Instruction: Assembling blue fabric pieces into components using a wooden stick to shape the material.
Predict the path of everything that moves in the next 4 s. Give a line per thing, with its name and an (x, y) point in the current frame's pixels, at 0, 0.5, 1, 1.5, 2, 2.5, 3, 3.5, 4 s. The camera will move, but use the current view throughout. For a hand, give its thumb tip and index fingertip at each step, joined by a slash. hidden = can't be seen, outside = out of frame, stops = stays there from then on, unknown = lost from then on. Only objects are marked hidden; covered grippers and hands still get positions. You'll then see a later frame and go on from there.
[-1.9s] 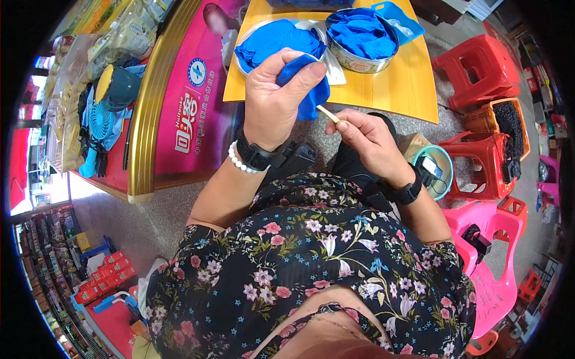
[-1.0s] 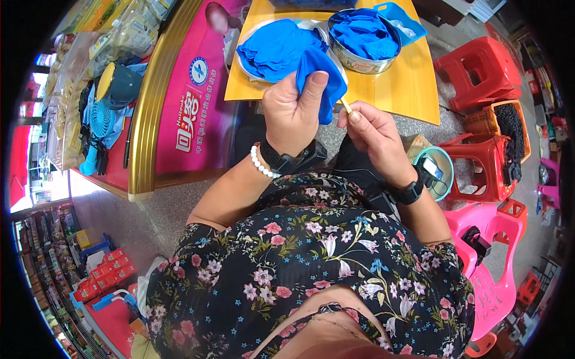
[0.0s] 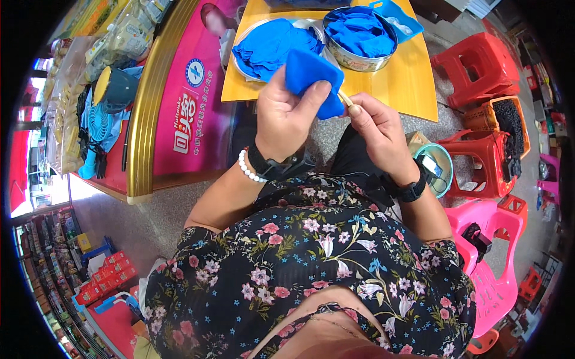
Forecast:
blue fabric piece: (316, 77) (311, 89) (320, 101) (318, 100) (309, 91) (314, 71) (323, 69) (327, 68) (328, 76)
wooden stick: (344, 98) (342, 105) (341, 114) (340, 111) (337, 113) (343, 99) (349, 96) (354, 90) (352, 95)
left hand: (328, 80)/(325, 74) (286, 63)/(305, 61) (325, 83)/(321, 82) (337, 87)/(334, 85) (335, 96)/(333, 80) (321, 72)/(323, 60) (336, 85)/(330, 87) (320, 80)/(321, 85) (321, 77)/(302, 98)
right hand: (353, 107)/(343, 113) (353, 117)/(345, 133) (349, 120)/(341, 132) (346, 119)/(336, 128) (347, 123)/(343, 132) (353, 114)/(342, 127) (357, 110)/(346, 122) (364, 104)/(352, 119) (362, 106)/(350, 120)

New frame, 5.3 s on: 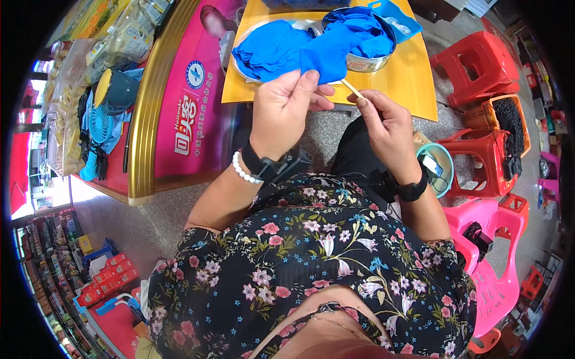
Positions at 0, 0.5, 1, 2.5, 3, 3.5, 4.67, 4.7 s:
blue fabric piece: (326, 57) (325, 57) (317, 66) (314, 91) (322, 91) (315, 90) (317, 95) (316, 95)
wooden stick: (350, 88) (352, 87) (342, 96) (339, 93) (342, 102) (344, 100) (343, 107) (343, 107)
left hand: (313, 73)/(326, 86) (321, 85)/(327, 102) (314, 78)/(317, 81) (306, 70)/(307, 79) (314, 75)/(296, 99) (290, 77)/(304, 85) (293, 63)/(299, 59) (294, 63)/(299, 60)
right hand: (361, 100)/(356, 98) (361, 99)/(350, 103) (357, 109)/(348, 111) (352, 111)/(345, 115) (350, 112)/(338, 124) (355, 113)/(341, 125) (352, 117)/(340, 131) (352, 117)/(340, 132)

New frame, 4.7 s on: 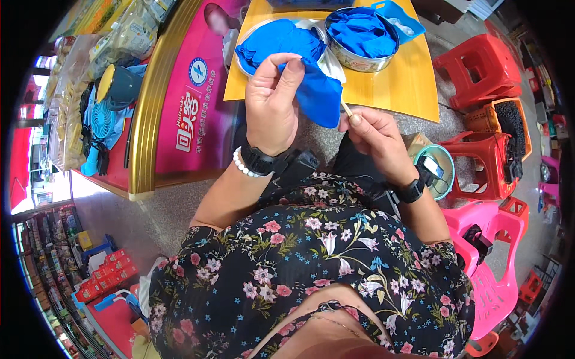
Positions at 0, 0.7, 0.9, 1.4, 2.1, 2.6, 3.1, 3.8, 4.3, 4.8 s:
blue fabric piece: (319, 93) (323, 91) (328, 92) (322, 92) (314, 89) (327, 93) (327, 89) (329, 91) (327, 84) (310, 83)
left hand: (297, 61)/(303, 59) (300, 62)/(304, 67) (310, 68)/(309, 70) (304, 62)/(304, 59) (293, 57)/(299, 46) (310, 68)/(309, 63) (313, 59)/(312, 53) (309, 65)/(313, 59) (313, 59)/(314, 60) (283, 49)/(291, 40)
right hand: (354, 117)/(342, 131) (353, 115)/(342, 128) (354, 110)/(340, 122) (354, 117)/(341, 133) (351, 114)/(338, 127) (354, 113)/(338, 121) (354, 109)/(340, 121) (354, 112)/(339, 122) (353, 105)/(339, 121) (347, 112)/(338, 128)

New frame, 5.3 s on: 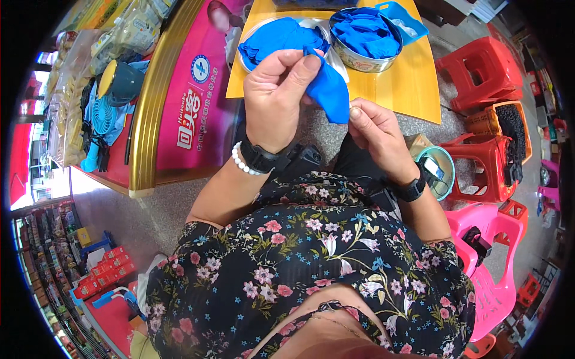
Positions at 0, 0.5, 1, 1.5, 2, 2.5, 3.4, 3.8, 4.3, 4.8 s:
blue fabric piece: (329, 88) (325, 87) (322, 88) (326, 81) (329, 88) (329, 74) (334, 65) (335, 64) (329, 70) (326, 79)
wooden stick: (346, 106) (347, 107) (349, 107) (358, 99) (348, 95) (348, 91) (354, 94) (354, 91) (355, 93) (349, 97)
left hand: (308, 57)/(314, 56) (307, 58)/(312, 63) (306, 60)/(309, 64) (285, 49)/(291, 53) (294, 58)/(306, 84) (302, 56)/(306, 70) (302, 60)/(309, 83) (314, 68)/(315, 88) (293, 55)/(291, 50) (311, 57)/(311, 64)
right hand: (356, 108)/(341, 119) (354, 108)/(343, 122) (357, 114)/(346, 126) (357, 109)/(347, 112) (360, 109)/(357, 102) (364, 106)/(363, 100) (362, 105)/(359, 103) (360, 104)/(353, 103) (366, 105)/(347, 117) (362, 112)/(344, 128)

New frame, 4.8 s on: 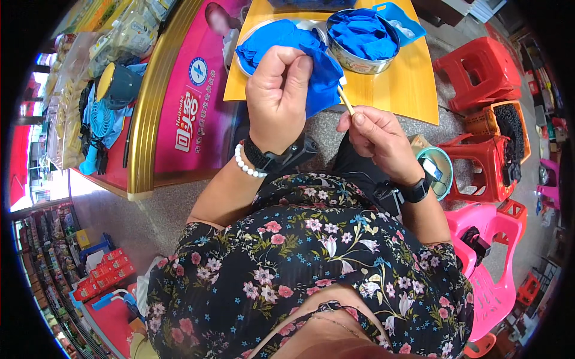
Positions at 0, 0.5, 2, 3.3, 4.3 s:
blue fabric piece: (322, 81) (326, 88) (323, 89) (329, 85) (328, 91)
left hand: (307, 59)/(307, 67) (324, 71)/(310, 84) (319, 75)/(303, 95) (317, 72)/(330, 79) (311, 61)/(316, 73)

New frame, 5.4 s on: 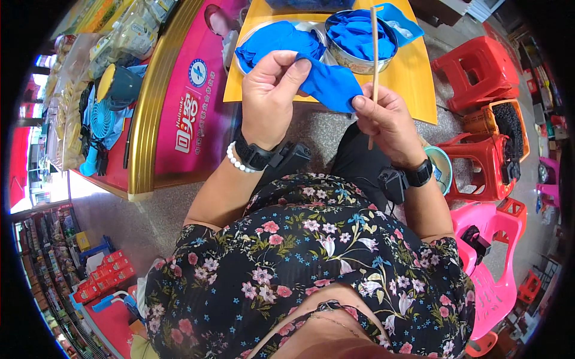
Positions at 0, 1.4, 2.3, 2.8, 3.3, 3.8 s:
blue fabric piece: (331, 84) (338, 87) (344, 95) (345, 107) (334, 111) (333, 116)
wooden stick: (375, 75) (401, 76) (393, 74) (377, 60) (387, 67) (390, 73)
left hand: (304, 63)/(306, 60) (310, 76)/(311, 76) (327, 85)/(326, 71) (344, 96)/(344, 92) (333, 88)/(337, 88) (336, 92)/(340, 87)
right hand: (358, 101)/(351, 98) (370, 92)/(370, 84) (369, 86)/(364, 84) (351, 92)/(351, 86) (360, 95)/(358, 94) (355, 99)/(357, 95)

